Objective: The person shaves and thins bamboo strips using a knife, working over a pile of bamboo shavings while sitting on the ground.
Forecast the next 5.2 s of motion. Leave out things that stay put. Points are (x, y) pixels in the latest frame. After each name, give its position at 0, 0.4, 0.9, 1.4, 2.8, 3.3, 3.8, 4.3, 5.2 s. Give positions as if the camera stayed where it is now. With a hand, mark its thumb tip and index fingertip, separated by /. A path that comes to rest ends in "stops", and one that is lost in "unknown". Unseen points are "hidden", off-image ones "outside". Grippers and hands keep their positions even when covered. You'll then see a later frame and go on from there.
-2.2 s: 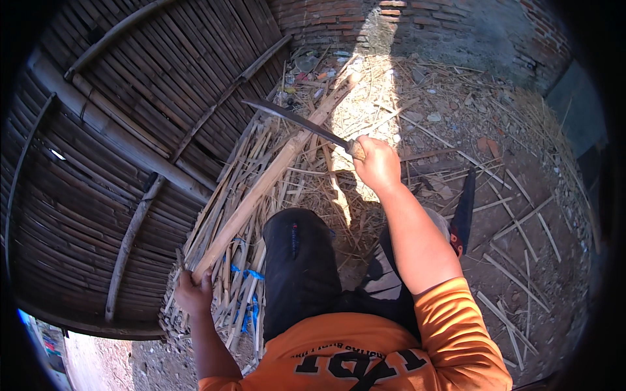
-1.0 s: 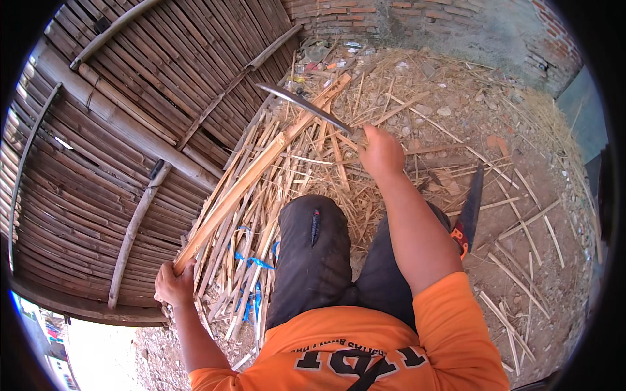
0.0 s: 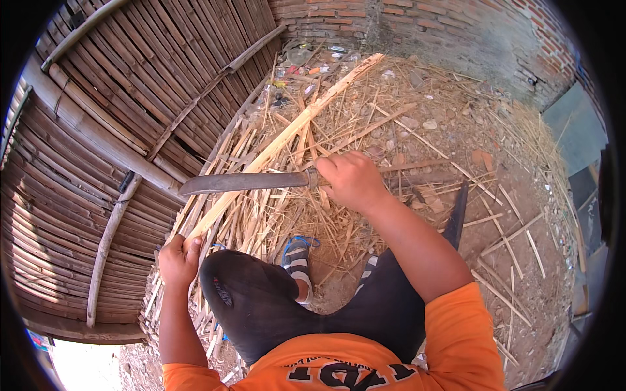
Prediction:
machete with wooden handle: (269, 180) (370, 105) (394, 115) (292, 189) (297, 217) (290, 216) (294, 217) (271, 182) (278, 163)
wide bamboo strip: (274, 147) (243, 165) (245, 189) (239, 217) (226, 220) (234, 213) (230, 213) (231, 208) (232, 179)
left hand: (199, 238)/(184, 252) (185, 256)/(170, 267) (180, 262)/(165, 274) (204, 240)/(185, 252) (197, 232)/(175, 228) (202, 224)/(180, 220) (206, 219)/(179, 224) (200, 218)/(193, 207) (169, 143)/(184, 136)
right hand: (330, 173)/(332, 164) (374, 143)/(387, 142) (384, 144)/(397, 149) (299, 216)/(312, 214) (302, 238)/(315, 241) (298, 239)/(309, 240) (299, 235)/(311, 236) (278, 219)/(291, 208) (283, 196)/(296, 191)

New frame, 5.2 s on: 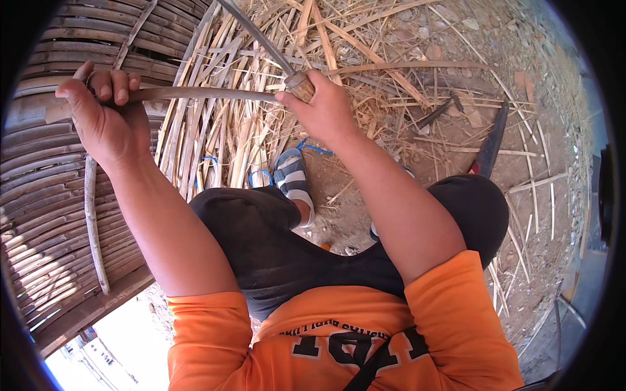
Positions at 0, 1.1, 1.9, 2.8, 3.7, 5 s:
machete with wooden handle: (269, 47) (309, 65) (292, 119) (307, 98) (269, 80) (297, 124)
wide bamboo strip: (186, 93) (180, 99) (175, 116) (178, 102) (173, 109) (164, 116)
left hand: (57, 97)/(93, 61) (51, 97)/(68, 103) (46, 151)/(65, 149) (47, 115)/(69, 77) (41, 122)/(70, 127) (18, 184)/(70, 126)
right hand: (280, 97)/(300, 86) (302, 117)/(318, 107) (307, 159)/(317, 144) (311, 141)/(320, 134) (285, 140)/(296, 123) (307, 156)/(316, 145)

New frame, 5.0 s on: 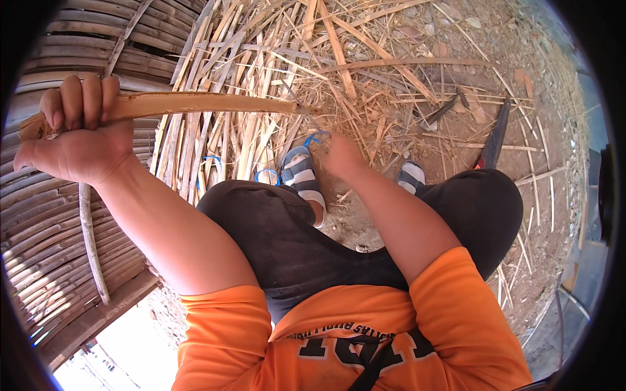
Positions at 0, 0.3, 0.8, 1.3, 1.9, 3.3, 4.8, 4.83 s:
machete with wooden handle: (311, 119) (298, 64) (294, 90) (319, 111) (294, 110) (283, 114) (295, 114) (294, 109)
wide bamboo strip: (181, 102) (185, 96) (192, 91) (183, 86) (184, 97) (183, 99) (189, 106) (190, 107)
right hand: (322, 152)/(331, 141) (314, 120)/(324, 109) (318, 138)/(326, 127) (329, 149)/(337, 140) (316, 155)/(324, 141) (311, 158)/(320, 147) (310, 157)/(319, 144) (308, 154)/(317, 141)

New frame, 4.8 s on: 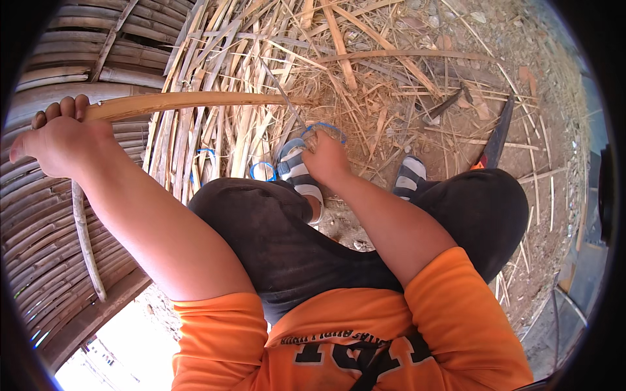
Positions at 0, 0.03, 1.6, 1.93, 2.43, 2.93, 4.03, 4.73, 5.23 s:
machete with wooden handle: (291, 106) (290, 100) (485, 31) (495, 29) (510, 20) (497, 17) (497, 11) (511, 20) (478, 2)
pale split bamboo strip: (307, 14) (307, 14) (307, 14) (307, 14) (307, 14) (307, 14) (307, 14) (349, 8) (349, 2)
long narrow brown bamboo strip: (401, 53) (401, 53) (401, 53) (401, 53) (401, 53) (401, 53) (433, 93) (446, 93) (446, 93)
flat tan bamboo strip: (338, 41) (338, 41) (338, 41) (338, 41) (338, 41) (338, 26) (399, 59) (374, 61) (374, 61)
left hand: (15, 166)/(50, 114) (16, 165)/(50, 115) (154, 264)/(168, 261) (168, 139)/(177, 134) (335, 71)/(313, 73) (355, 80)/(341, 85) (406, 119)/(395, 127) (341, 67)/(330, 73) (337, 51)/(335, 61)
right hand: (307, 151)/(316, 137) (304, 147)/(314, 134) (476, 75)/(480, 76) (480, 71)/(483, 74) (499, 65)/(499, 66) (489, 58)/(490, 62) (491, 61)/(490, 61) (502, 63)/(504, 67) (479, 56)/(477, 54)

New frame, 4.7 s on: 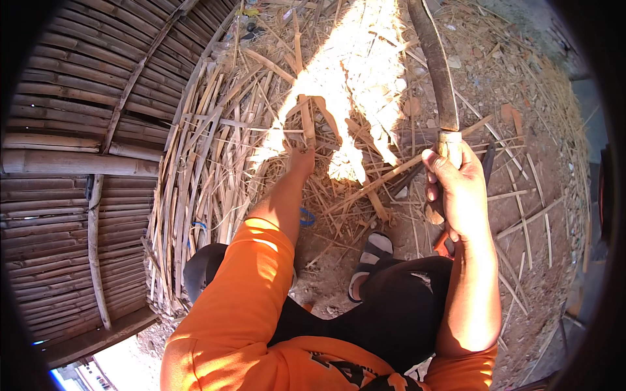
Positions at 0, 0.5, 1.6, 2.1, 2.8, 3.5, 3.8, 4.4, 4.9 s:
machete with wooden handle: (442, 88) (402, 79) (280, 145) (300, 151) (267, 209) (271, 207) (263, 182) (260, 166) (272, 197)
pale split bamboo strip: (303, 98) (295, 96) (165, 172) (146, 216) (181, 187) (176, 183) (175, 182) (177, 180) (174, 185)
left hand: (312, 148)/(304, 153) (304, 136)/(304, 144) (60, 223)/(73, 183) (29, 295)/(40, 288) (75, 194)/(82, 184) (71, 202)/(77, 196) (71, 207)/(78, 204) stops
right hand: (426, 153)/(432, 153) (397, 152)/(401, 146) (296, 212)/(303, 198) (314, 209)/(323, 196) (282, 240)/(295, 228) (289, 237)/(301, 229) (278, 232)/(290, 219) (271, 227)/(285, 212) (283, 234)/(293, 222)

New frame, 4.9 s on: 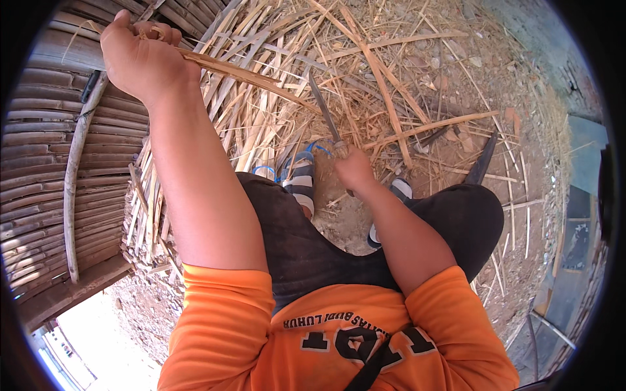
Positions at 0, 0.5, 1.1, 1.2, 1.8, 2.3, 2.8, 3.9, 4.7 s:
machete with wooden handle: (327, 115) (324, 124) (328, 129) (328, 126) (347, 141) (334, 82) (318, 93) (506, 78) (555, 158)
pale split bamboo strip: (233, 71) (230, 73) (234, 71) (231, 73) (235, 73) (233, 70) (241, 73) outside hidden
left hand: (123, 19)/(132, 29) (122, 20)/(131, 28) (129, 16)/(140, 23) (123, 17)/(135, 28) (125, 22)/(133, 31) (124, 25)/(131, 44) (121, 28)/(128, 47) outside/(243, 2) (396, 154)/(380, 148)
right hand: (332, 154)/(340, 146) (337, 164)/(345, 155) (336, 168)/(346, 159) (335, 163)/(345, 155) (346, 173)/(355, 167) (330, 141)/(341, 132) (326, 153)/(339, 146) (475, 103)/(478, 107) (546, 149)/(544, 155)

